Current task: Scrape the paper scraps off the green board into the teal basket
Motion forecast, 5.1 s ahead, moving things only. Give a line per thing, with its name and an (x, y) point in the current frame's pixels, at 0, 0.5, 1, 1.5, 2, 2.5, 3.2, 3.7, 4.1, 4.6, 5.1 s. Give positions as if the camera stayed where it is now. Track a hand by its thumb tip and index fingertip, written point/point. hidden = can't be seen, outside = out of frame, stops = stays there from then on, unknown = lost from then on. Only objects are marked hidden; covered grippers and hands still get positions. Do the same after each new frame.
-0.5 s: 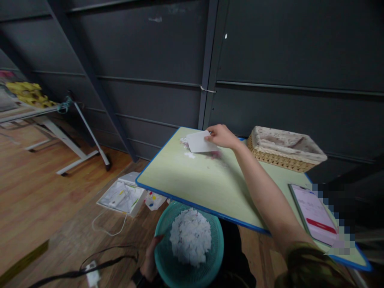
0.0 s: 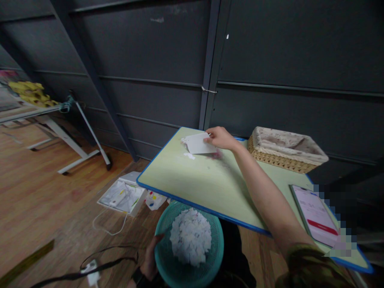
white plastic scraper card: (199, 144) (199, 147) (197, 146) (195, 147) (196, 149) (202, 176) (200, 182) (204, 179) (200, 182) (189, 192) (193, 180)
teal basket: hidden (189, 243) (180, 240) (179, 241) (179, 238) (175, 237) (175, 239) (175, 238) (175, 239) (173, 238) (172, 236)
white paper scraps: (187, 147) (185, 151) (187, 159) (192, 146) stops
right hand: (206, 140)/(204, 140) (208, 143)/(207, 144) (204, 143)/(204, 144) (204, 144)/(202, 145) (205, 147)/(205, 147) (216, 182)/(211, 181) (214, 189)/(210, 186) (218, 187)/(214, 183) (213, 190)/(209, 187) (205, 199)/(201, 196) (206, 187)/(202, 185)

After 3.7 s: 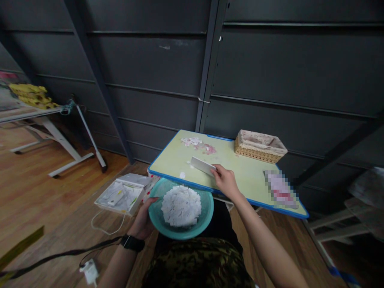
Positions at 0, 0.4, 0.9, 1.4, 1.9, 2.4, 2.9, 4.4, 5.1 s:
white plastic scraper card: (202, 166) (199, 169) (192, 174) (194, 167) (195, 170) (215, 143) (208, 146) (205, 178) (183, 162)
right hand: (213, 171)/(209, 170) (209, 173)/(206, 172) (203, 177)/(200, 177) (204, 172)/(200, 171) (208, 172)/(203, 171) (223, 143)/(222, 138) (216, 144)/(213, 139) (217, 182)/(213, 176) (193, 172)/(188, 169)

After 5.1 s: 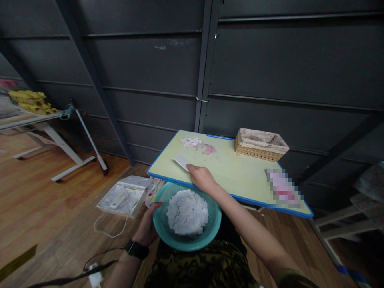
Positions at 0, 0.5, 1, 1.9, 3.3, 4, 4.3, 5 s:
white plastic scraper card: (182, 163) (209, 146) (199, 144) (199, 145) (198, 154) (186, 166) (206, 139) (220, 137)
right hand: (193, 173)/(188, 170) (216, 148)/(214, 143) (207, 145)/(205, 140) (207, 145)/(204, 141) (204, 155)/(208, 151) (196, 165)/(198, 161) (214, 139)/(214, 139) (227, 141)/(225, 140)

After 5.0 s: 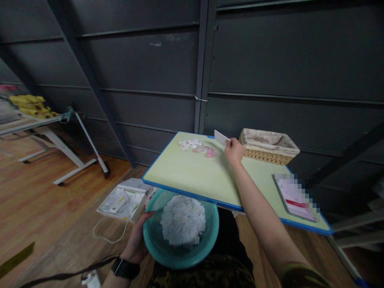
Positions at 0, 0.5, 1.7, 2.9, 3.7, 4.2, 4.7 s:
white plastic scraper card: (221, 139) (248, 157) (218, 140) (193, 145) (195, 143) stops
teal basket: (181, 228) (181, 230) (180, 230) (189, 237) stops
white paper scraps: (191, 145) (191, 145) (191, 145) (182, 145) stops
left hand: (158, 215)/(160, 211) (161, 217)/(161, 217) (157, 219)/(160, 217) (163, 221)/(168, 217) (165, 221)/(168, 222) (164, 221)/(168, 219) (164, 220)/(168, 212)
right hand: (229, 143)/(227, 141) (257, 165)/(256, 160) (225, 141)/(224, 139) (201, 143)/(198, 141) stops

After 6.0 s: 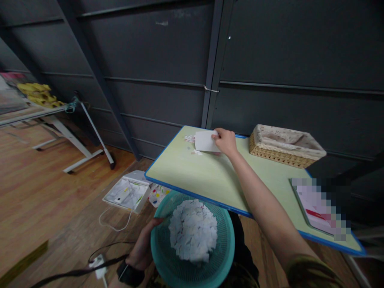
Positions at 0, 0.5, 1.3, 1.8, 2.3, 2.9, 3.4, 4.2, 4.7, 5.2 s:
white plastic scraper card: (206, 142) (208, 144) (213, 148) (209, 146) (207, 146) (212, 147) (213, 149) (211, 143) (198, 154) (197, 155)
teal basket: (193, 240) (193, 240) (193, 240) (193, 240) (193, 241) (193, 241) (193, 241) (192, 239) (188, 235) (188, 232)
right hand: (215, 136)/(213, 133) (216, 136)/(213, 134) (220, 138)/(216, 136) (217, 138)/(214, 135) (215, 138)/(212, 135) (218, 138)/(216, 135) (219, 139)/(215, 137) (218, 136)/(215, 133) (202, 145)/(201, 143) (203, 145)/(202, 142)

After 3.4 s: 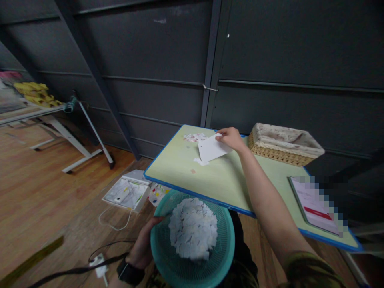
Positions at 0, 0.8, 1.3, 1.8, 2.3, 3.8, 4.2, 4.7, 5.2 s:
white plastic scraper card: (212, 148) (210, 142) (197, 153) (196, 154) (218, 163) (220, 162) (225, 162) (224, 166) (229, 166)
teal basket: (193, 239) (192, 238) (187, 234) (187, 230) (195, 230) (196, 234) stops
left hand: (166, 218)/(170, 219) (164, 218)/(170, 216) (161, 215)/(166, 215) (161, 214)/(165, 216) (169, 212)/(172, 207) (171, 216)/(174, 213) (171, 216)/(174, 209) (171, 217)/(175, 214) (170, 216)/(172, 215)
right hand: (219, 138)/(215, 136) (217, 135)/(215, 132) (201, 144)/(200, 142) (202, 144)/(201, 141) (231, 169)/(230, 170) (233, 163)/(235, 164) (237, 162)/(239, 163) (236, 165)/(238, 166) (242, 168)/(248, 167)

